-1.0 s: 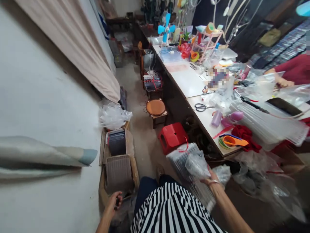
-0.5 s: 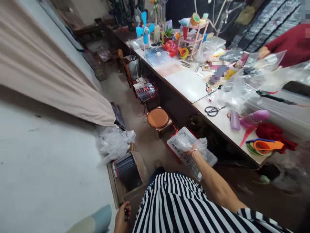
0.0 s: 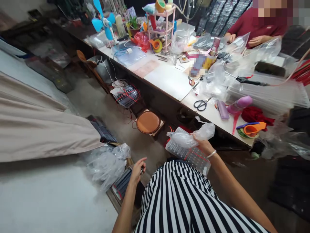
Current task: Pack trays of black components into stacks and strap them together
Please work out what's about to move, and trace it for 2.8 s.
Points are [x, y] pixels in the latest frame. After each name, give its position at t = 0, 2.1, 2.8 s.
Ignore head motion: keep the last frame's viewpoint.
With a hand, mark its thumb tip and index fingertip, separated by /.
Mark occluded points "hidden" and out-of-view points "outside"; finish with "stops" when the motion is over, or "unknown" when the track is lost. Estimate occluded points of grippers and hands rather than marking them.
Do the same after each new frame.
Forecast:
small black metal clips: [142, 170] hidden [157, 158]
left hand: [146, 161]/[148, 160] [159, 151]/[160, 155] [158, 147]/[160, 151]

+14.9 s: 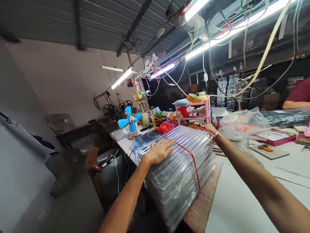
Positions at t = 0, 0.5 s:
right hand: [196, 121]/[196, 122] [228, 127]/[224, 129]

